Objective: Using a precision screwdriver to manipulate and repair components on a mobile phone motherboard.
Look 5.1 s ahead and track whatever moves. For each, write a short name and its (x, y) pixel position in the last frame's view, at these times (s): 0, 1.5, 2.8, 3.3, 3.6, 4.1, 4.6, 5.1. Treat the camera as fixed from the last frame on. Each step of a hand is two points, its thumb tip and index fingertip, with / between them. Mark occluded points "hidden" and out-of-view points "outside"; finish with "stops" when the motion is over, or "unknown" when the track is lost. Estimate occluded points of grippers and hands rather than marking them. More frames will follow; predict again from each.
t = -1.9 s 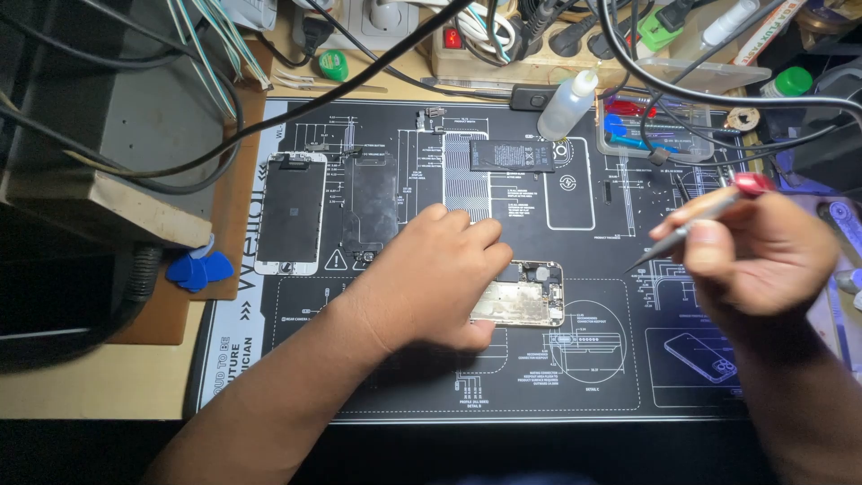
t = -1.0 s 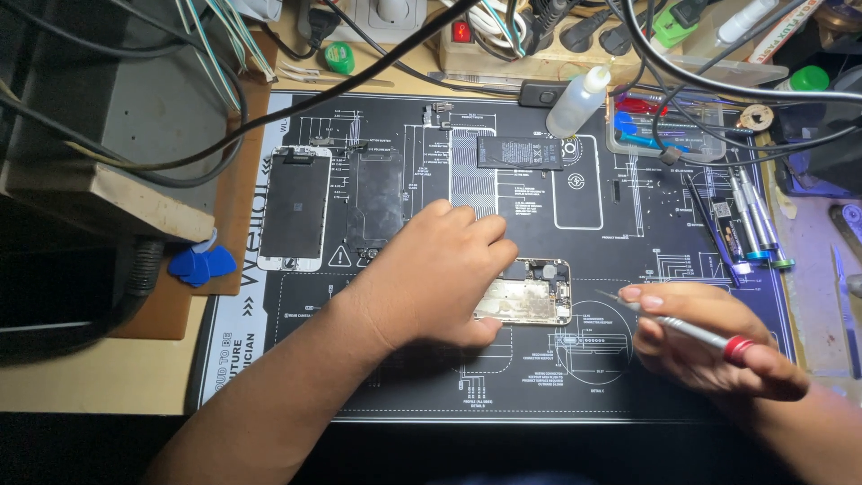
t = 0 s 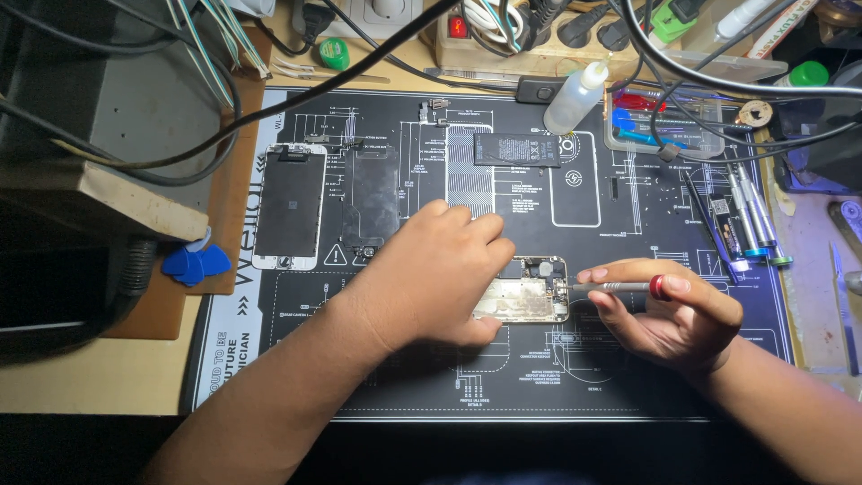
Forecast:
silver precision screwdriver with red cap: (613, 287) (596, 291) (589, 302) (588, 303) (595, 294) (601, 287) (618, 279) (624, 281)
left hand: (490, 319)/(480, 270) (495, 319)/(482, 268) (499, 321)/(482, 270) (499, 322)/(482, 269) (510, 332)/(483, 268) (512, 290)/(490, 267) (516, 271)/(514, 266) (517, 267)/(514, 267)
right hand: (598, 295)/(669, 288) (576, 299)/(639, 290) (577, 316)/(628, 309) (595, 311)/(632, 322) (599, 311)/(639, 299) (589, 300)/(649, 291) (600, 291)/(669, 277) (601, 294)/(678, 281)

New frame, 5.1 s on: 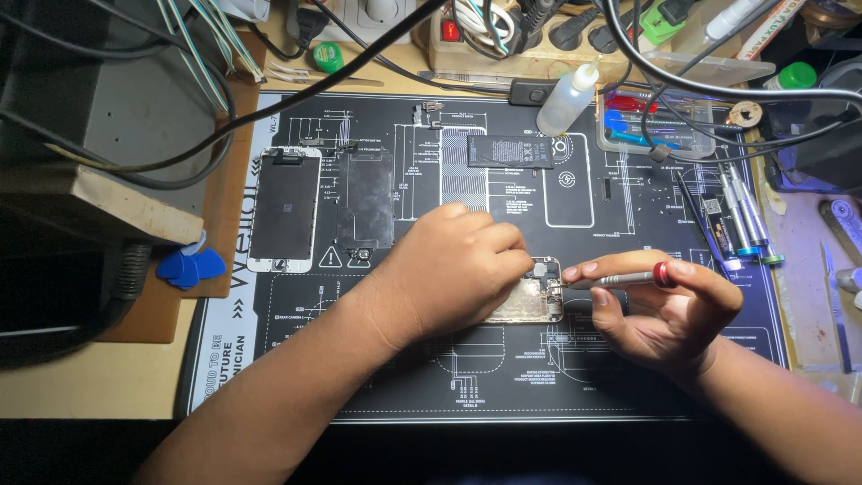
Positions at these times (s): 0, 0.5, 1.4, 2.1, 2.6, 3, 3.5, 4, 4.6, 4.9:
silver precision screwdriver with red cap: (616, 280) (613, 299) (712, 186) (686, 184) (663, 196) (661, 196) (716, 198) (708, 198) (688, 195) (665, 202)
left hand: (510, 268)/(508, 268) (543, 292)/(523, 287) (518, 255)/(490, 257) (521, 256)/(491, 258) (520, 257)/(491, 257) (518, 256)/(489, 256) stops
right hand: (594, 294)/(667, 280) (596, 307)/(680, 311) (694, 178)/(712, 181) (668, 181)/(686, 180) (645, 193)/(628, 175) (648, 190)/(627, 172) (694, 182)/(666, 179) (688, 189)/(659, 202) (673, 187)/(648, 185) (648, 193)/(634, 192)

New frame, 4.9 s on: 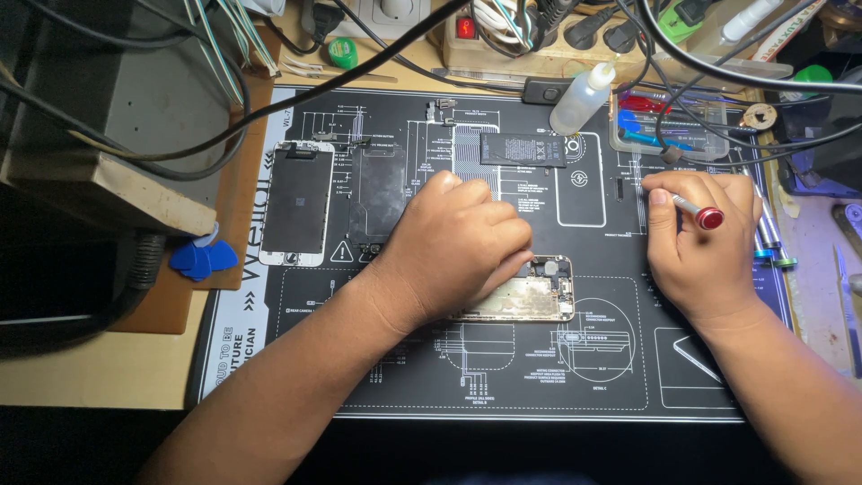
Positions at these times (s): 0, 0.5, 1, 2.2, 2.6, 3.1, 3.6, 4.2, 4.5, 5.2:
silver precision screwdriver with red cap: (679, 202) (702, 202) (736, 201) (707, 255) (631, 308) (626, 308) (708, 229) (718, 204) (703, 215) (722, 223)
left hand: (527, 247)/(499, 249) (526, 250)/(499, 249) (526, 247)/(501, 249) (531, 241)/(507, 249) (537, 260)/(524, 264) (537, 269)/(518, 267) (529, 269)/(516, 249) (524, 262)/(503, 253) stops
right hand: (661, 193)/(647, 192) (683, 190)/(653, 184) (715, 181)/(676, 180) (674, 246)/(645, 226) (598, 301)/(578, 283) (592, 304)/(573, 283) (675, 202)/(656, 204) (699, 179)/(679, 193) (690, 190)/(659, 192) (708, 198)/(662, 191)

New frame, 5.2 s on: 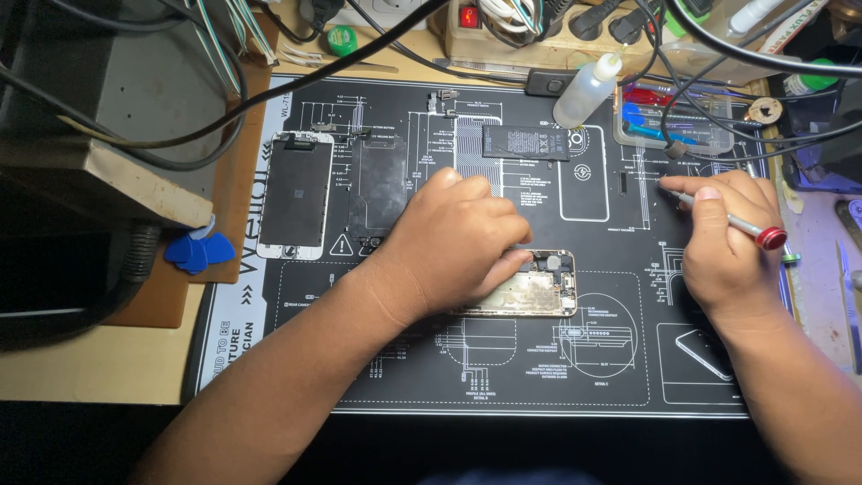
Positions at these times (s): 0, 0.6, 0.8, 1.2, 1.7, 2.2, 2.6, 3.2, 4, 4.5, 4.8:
silver precision screwdriver with red cap: (727, 218) (651, 228) (635, 242) (624, 240) (634, 239) (632, 236) (634, 237) (617, 243) (623, 247) (626, 243) (628, 242)
left hand: (528, 256)/(507, 245) (517, 327)/(510, 253) (510, 324)/(509, 256) stops
right hand: (714, 192)/(667, 186) (625, 243)/(728, 163) (604, 260)/(681, 218) (599, 259)/(665, 208) (608, 253)/(681, 209) (609, 250)/(683, 204) (606, 251)/(679, 210) (595, 256)/(650, 217) (619, 258)/(668, 232) (620, 255)/(678, 218) (621, 255)/(678, 217)

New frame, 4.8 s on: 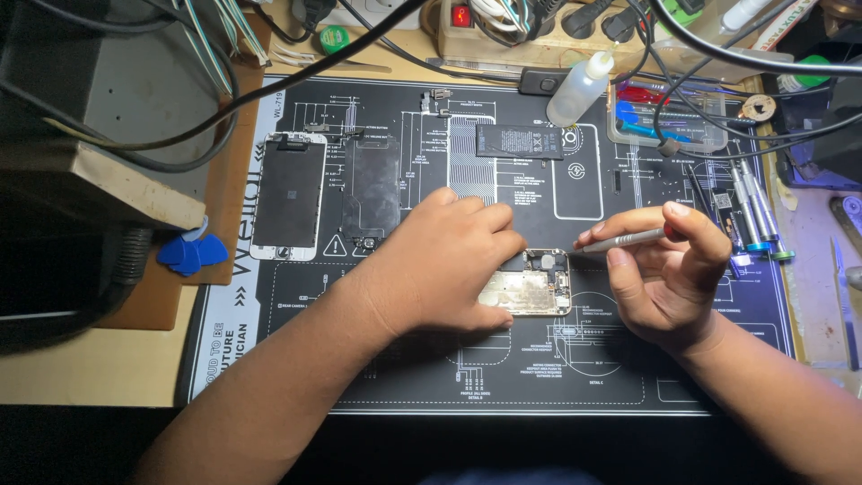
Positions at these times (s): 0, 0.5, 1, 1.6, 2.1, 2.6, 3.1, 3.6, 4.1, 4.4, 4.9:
silver precision screwdriver with red cap: (621, 241) (627, 236) (634, 237) (625, 237) (614, 245) (626, 236) (636, 234) (782, 177) (746, 169) (742, 168) (734, 166)
right hand: (615, 254)/(669, 215) (599, 246)/(673, 208) (617, 250)/(692, 201) (608, 253)/(677, 206) (610, 254)/(658, 221) (597, 246)/(669, 206) (618, 246)/(696, 202) (744, 161)/(756, 169) (719, 154)/(734, 162) (713, 156)/(730, 163) (706, 154)/(716, 159)

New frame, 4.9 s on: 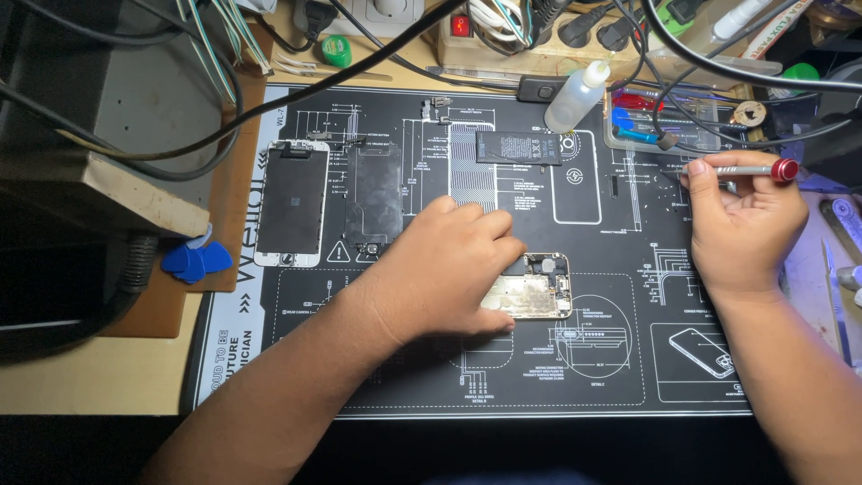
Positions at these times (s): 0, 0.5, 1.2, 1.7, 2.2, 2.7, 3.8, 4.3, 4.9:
silver precision screwdriver with red cap: (727, 171) (706, 186) (737, 208) (651, 309) (606, 353) (599, 350) (600, 354) (602, 352) (610, 348)
left hand: (508, 327)/(494, 265) (508, 328)/(493, 267) (508, 329)/(496, 265) (528, 271)/(510, 269) (523, 255)/(517, 279) (540, 255)/(526, 285) (557, 257)/(528, 284) (555, 254)/(533, 277) (551, 251)/(533, 272)
right hand: (700, 159)/(710, 164) (683, 173)/(670, 175) (716, 185)/(683, 193) (615, 296)/(603, 282) (577, 332)/(576, 320) (574, 328)/(569, 316) (569, 330)/(565, 316) (575, 327)/(564, 313) (579, 320)/(568, 304)

